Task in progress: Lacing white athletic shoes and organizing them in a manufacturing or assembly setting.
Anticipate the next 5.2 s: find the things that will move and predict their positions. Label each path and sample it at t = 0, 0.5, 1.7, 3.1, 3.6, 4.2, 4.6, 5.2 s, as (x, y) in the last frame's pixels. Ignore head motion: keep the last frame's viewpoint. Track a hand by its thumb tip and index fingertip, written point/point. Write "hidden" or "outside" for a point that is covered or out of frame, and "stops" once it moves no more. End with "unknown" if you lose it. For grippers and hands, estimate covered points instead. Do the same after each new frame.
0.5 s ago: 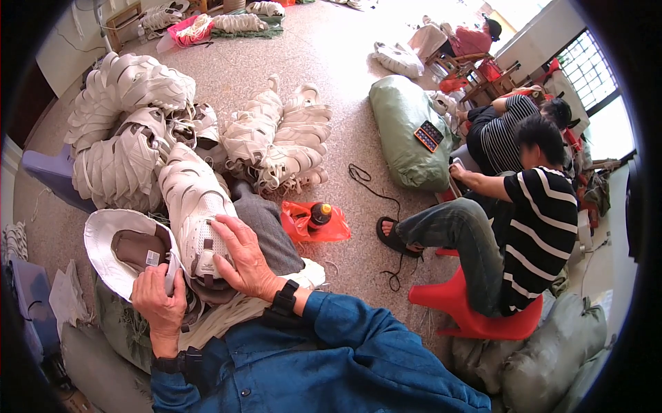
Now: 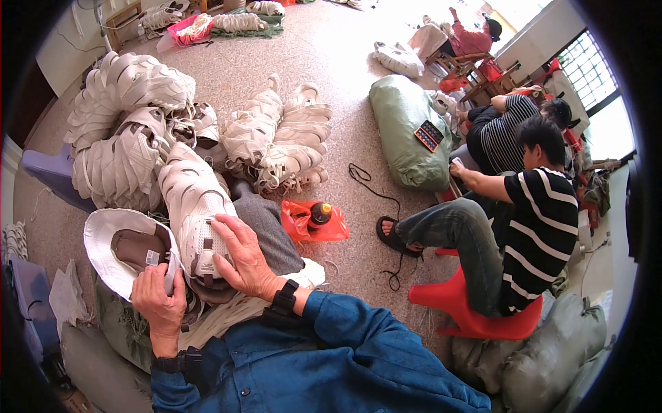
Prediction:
nested stack of white shoe uppers: (198, 216) (198, 216) (196, 220) (204, 227) (202, 232) (204, 228) stops
white shoe upper with brown lining: (131, 251) (131, 249) (97, 273) (97, 273) (97, 273) (97, 273) (115, 273) (134, 254)
left hand: (175, 270)/(165, 267) (174, 268)/(164, 265) (218, 245)/(217, 236) (192, 219)/(187, 214) (206, 203)/(203, 201) (179, 210)/(176, 207) (201, 289)/(188, 261) (217, 328)/(216, 319)

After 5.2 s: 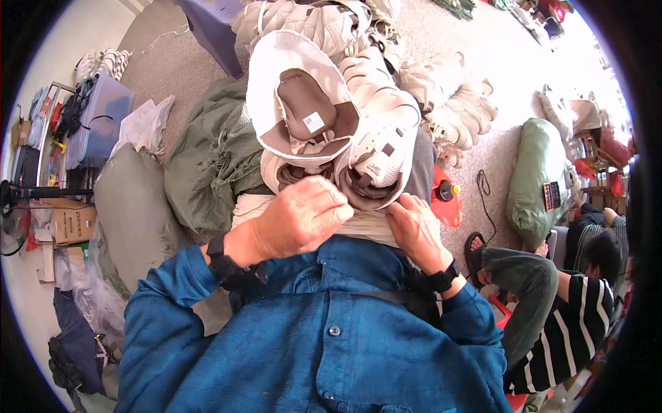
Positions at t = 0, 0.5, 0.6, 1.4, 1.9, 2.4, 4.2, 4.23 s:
flat white shoelace: hidden (362, 223) (359, 219) (380, 237) (366, 236) (401, 200) hidden hidden
left hand: (334, 221)/(344, 211) (322, 201)/(314, 207) (294, 196)/(281, 196) (396, 189)/(387, 167) (391, 183)/(392, 162) (396, 187)/(398, 159) (381, 166)/(388, 152) (380, 168)/(387, 154)
right hand: (391, 215)/(390, 210) (406, 245)/(405, 246) (427, 241)/(419, 248) (437, 188)/(430, 178) (411, 169)/(405, 168) (412, 159)/(414, 159) (390, 169)/(399, 173) (390, 170)/(399, 175)

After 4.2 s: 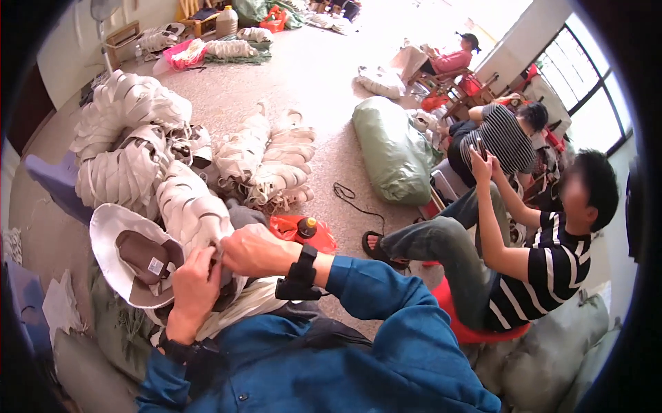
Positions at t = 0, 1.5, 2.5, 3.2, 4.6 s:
flat white shoelace: hidden (203, 244) (217, 251) (215, 252) (204, 258)
nested stack of white shoe uppers: (197, 222) (207, 225) (212, 229) (207, 228) (203, 224)
left hand: (220, 262)/(217, 249) (178, 257)/(181, 267) (190, 281)/(193, 272) (226, 305)/(230, 302) (230, 275)/(228, 269)
right hand: (230, 258)/(240, 256) (226, 251)/(231, 241) (243, 283)/(245, 287) (252, 271)/(244, 265) (243, 272)/(240, 267)

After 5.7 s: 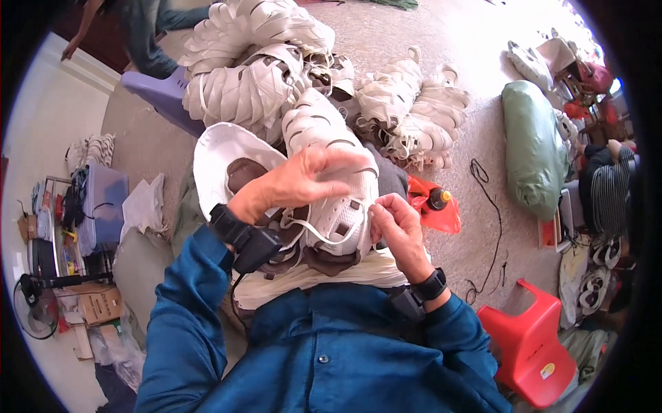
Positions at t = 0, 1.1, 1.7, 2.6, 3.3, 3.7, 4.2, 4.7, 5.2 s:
flat white shoelace: (336, 241) (339, 245) (330, 242) hidden (372, 243) (358, 230) (388, 206) (393, 196) (380, 202)
nested stack of white shoe uppers: (336, 176) (333, 179) (327, 177) (330, 157) (326, 155) (329, 158) (337, 172) stops
left hand: (352, 195)/(363, 181) (358, 216)/(377, 200) (360, 197)/(375, 192) (372, 166)/(377, 181) (358, 217)/(357, 208) (365, 219)/(359, 217) (348, 227)/(353, 222) (326, 201)/(325, 196) (344, 190)/(346, 188)
right hand: (375, 205)/(371, 210) (371, 219)/(369, 223) (364, 217)/(369, 214) (356, 202)/(357, 190) (356, 178)/(359, 177) (368, 207)/(367, 196) (439, 159)/(428, 153) (490, 177)/(475, 173) (446, 209)/(441, 206)

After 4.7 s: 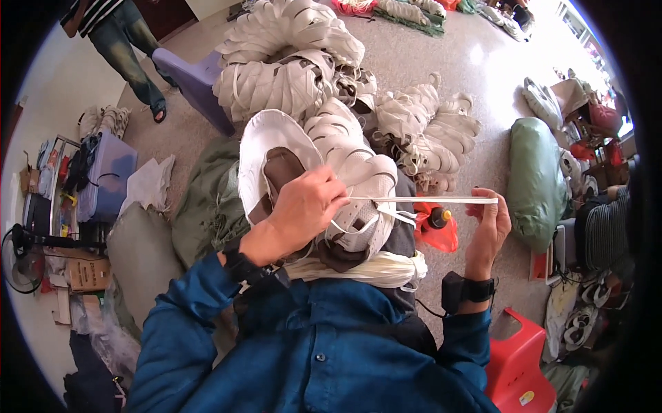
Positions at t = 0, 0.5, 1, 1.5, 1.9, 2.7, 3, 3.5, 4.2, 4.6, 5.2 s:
flat white shoelace: (403, 201) (389, 208) (383, 225) (389, 205) (386, 198) (380, 211) (384, 217) (387, 213) (380, 214) (341, 221) (411, 232)
nested stack of white shoe uppers: (357, 178) (357, 178) (356, 168) (356, 163) (355, 163) (352, 164) (355, 166) (355, 172) stops
left hand: (343, 197)/(342, 192) (360, 191)/(362, 189) (365, 209)/(366, 194) (371, 206)/(369, 187) (367, 204)/(362, 197) (367, 213)/(363, 196) (360, 237)/(361, 222) (366, 249)/(374, 232) (343, 245)/(350, 232) (324, 230)/(330, 221) (357, 229)/(361, 223)
right hand: (491, 195)/(478, 191) (448, 224)/(443, 220) (394, 234)/(389, 220) (378, 230)/(380, 228) (378, 220)/(382, 219) (383, 229)/(382, 228) (422, 196)/(406, 210) (421, 201)/(415, 199) (413, 193)/(407, 190) (360, 213)/(359, 208) (506, 271)/(501, 267)

